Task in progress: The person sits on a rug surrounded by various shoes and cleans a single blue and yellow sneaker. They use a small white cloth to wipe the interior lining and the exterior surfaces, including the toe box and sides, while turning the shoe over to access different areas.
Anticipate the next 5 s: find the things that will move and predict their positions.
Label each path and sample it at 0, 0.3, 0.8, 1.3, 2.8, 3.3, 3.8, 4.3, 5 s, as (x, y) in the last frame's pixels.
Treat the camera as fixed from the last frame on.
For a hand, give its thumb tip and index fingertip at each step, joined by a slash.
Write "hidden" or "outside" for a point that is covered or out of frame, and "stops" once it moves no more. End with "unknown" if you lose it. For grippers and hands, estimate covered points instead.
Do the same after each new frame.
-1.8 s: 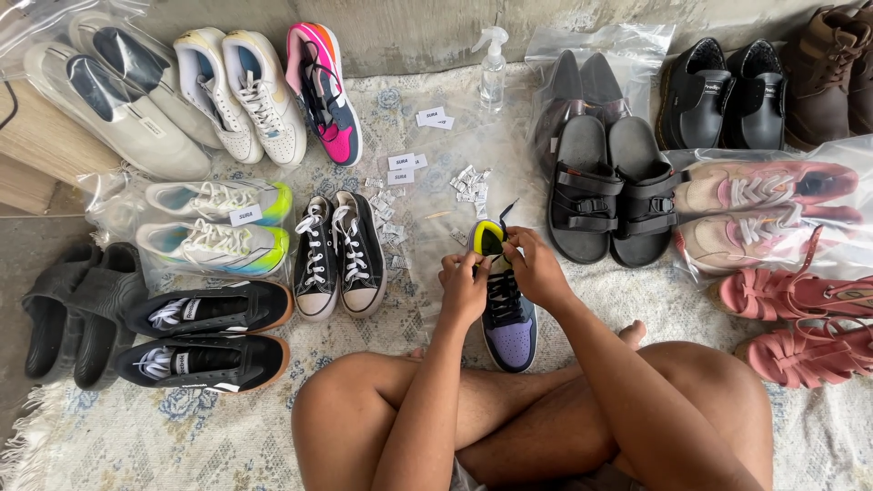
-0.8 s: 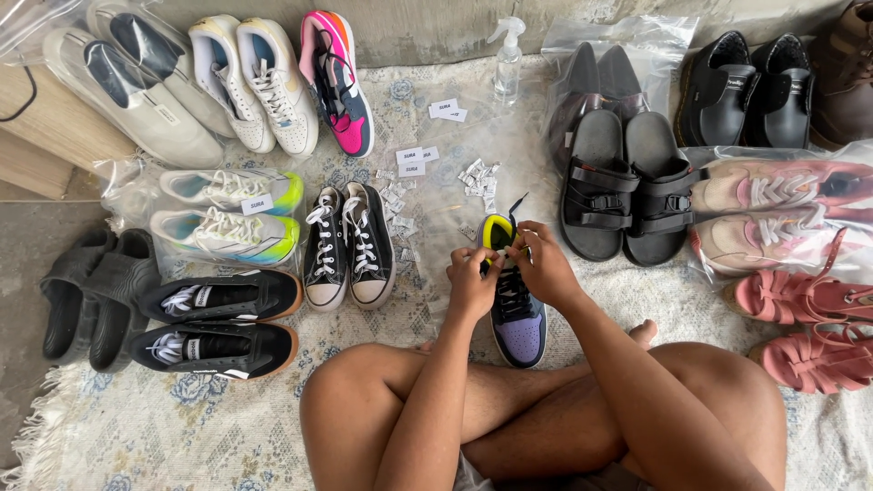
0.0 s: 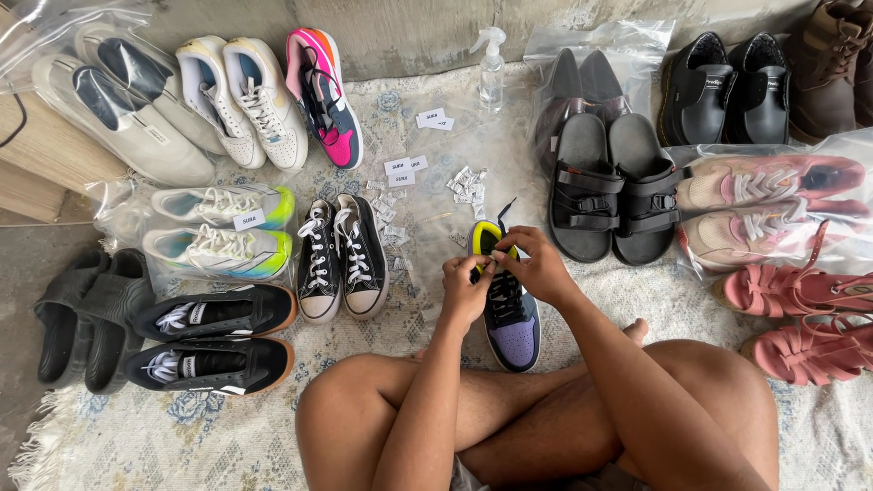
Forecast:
right hand: (496, 255)/(498, 248) (496, 255)/(504, 259) (526, 228)/(529, 237) (488, 255)/(498, 259) (496, 246)/(506, 254) (509, 235)/(516, 244) (507, 233)/(512, 241) (514, 266)/(513, 259) (519, 259)/(516, 256)

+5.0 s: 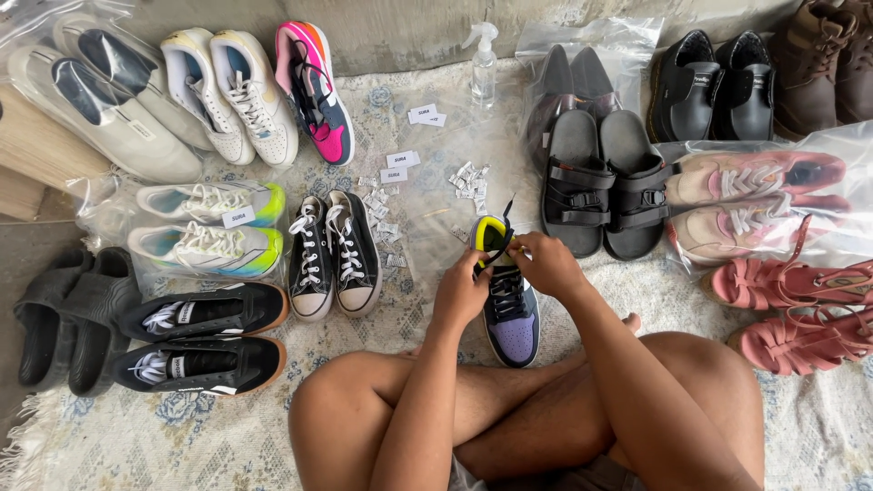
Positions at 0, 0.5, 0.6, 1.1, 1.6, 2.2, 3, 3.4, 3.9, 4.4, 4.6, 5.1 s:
left hand: (491, 268)/(490, 259) (492, 272)/(491, 257) (489, 270)/(490, 259) (497, 268)/(494, 248) (499, 274)/(501, 260) (504, 259)/(500, 244) (479, 227)/(486, 235) (467, 228)/(478, 237) (451, 238)/(464, 245) (503, 250)/(509, 254) (503, 237)/(512, 241) (498, 208)/(504, 215)
right hand: (513, 254)/(510, 250) (513, 268)/(509, 249) (510, 272)/(506, 249) (511, 272)/(505, 249) (510, 273)/(506, 252) (512, 269)/(510, 248) (500, 255)/(504, 249) (512, 242)/(513, 242) (524, 242)/(522, 239) (517, 248)/(512, 230) (524, 229)/(528, 202) (525, 211)/(526, 209)

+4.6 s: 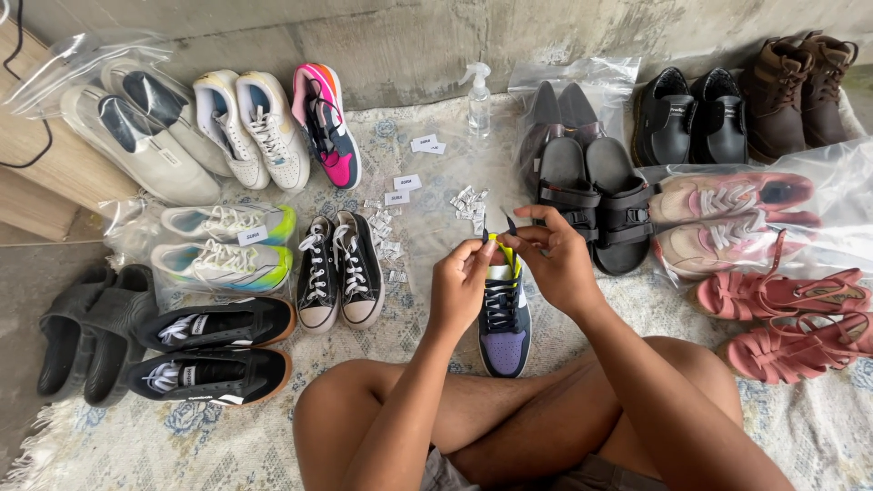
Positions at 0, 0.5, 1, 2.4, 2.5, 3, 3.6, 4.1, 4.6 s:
left hand: (492, 244)/(501, 249) (487, 218)/(492, 226) (482, 267)/(463, 266) (505, 276)/(503, 272) (507, 274)/(501, 269) (503, 269)/(502, 266) (487, 272)/(466, 255) (474, 290)/(467, 302) (485, 270)/(491, 283)
right hand: (511, 238)/(514, 214) (512, 222)/(512, 221) (515, 276)/(512, 249) (474, 322)/(519, 266) (472, 323)/(519, 266) (470, 326)/(517, 267) (469, 334)/(518, 270) (513, 295)/(523, 304) (498, 279)/(501, 299)

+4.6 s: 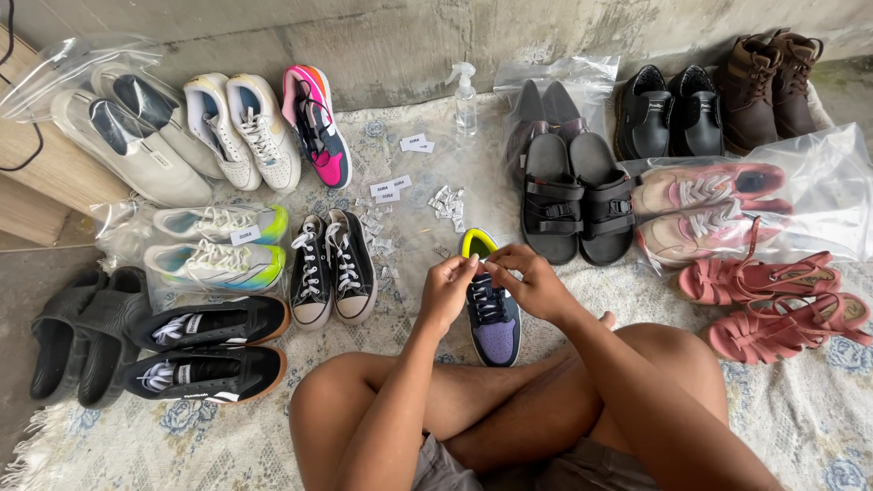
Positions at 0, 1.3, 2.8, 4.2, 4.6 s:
left hand: (476, 260)/(482, 272) (437, 234)/(454, 239) (460, 236)/(476, 250) (423, 233)/(444, 248) (416, 234)/(433, 250)
right hand: (488, 267)/(491, 286) (496, 256)/(497, 224) (475, 280)/(474, 268) (535, 232)/(533, 222) (511, 246)/(493, 244)

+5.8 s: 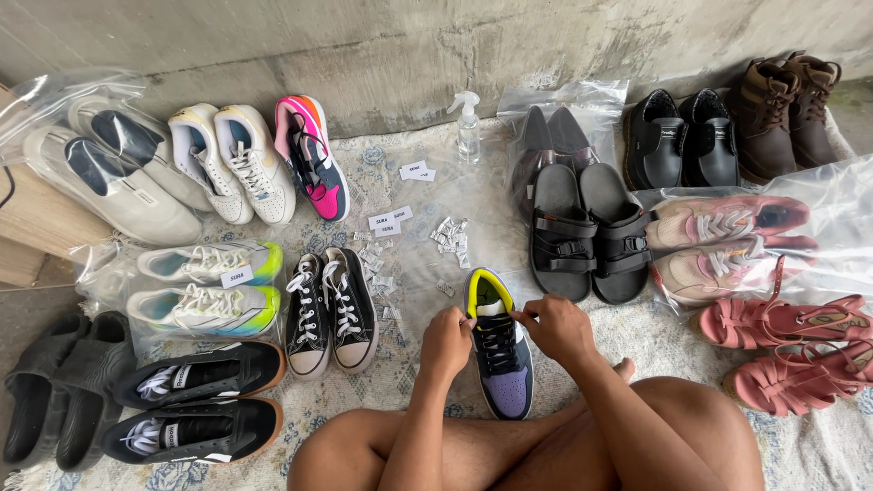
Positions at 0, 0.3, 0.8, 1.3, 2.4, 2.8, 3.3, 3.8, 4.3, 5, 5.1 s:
left hand: (471, 318)/(465, 331) (468, 324)/(460, 335) (469, 326)/(473, 315) (481, 326)/(468, 315) (473, 302)/(482, 308) (470, 298)/(479, 299) (489, 308)/(487, 312) (483, 325)/(476, 316) (483, 302)/(486, 311) (491, 303)/(487, 299) (492, 304)/(489, 302)
right hand: (514, 316)/(526, 325) (523, 318)/(532, 328) (520, 328)/(519, 308) (510, 319)/(517, 317) (506, 313)/(503, 316) (493, 312)/(486, 318) (502, 323)/(502, 326) (503, 323)/(502, 327) (504, 321)/(501, 318) stops

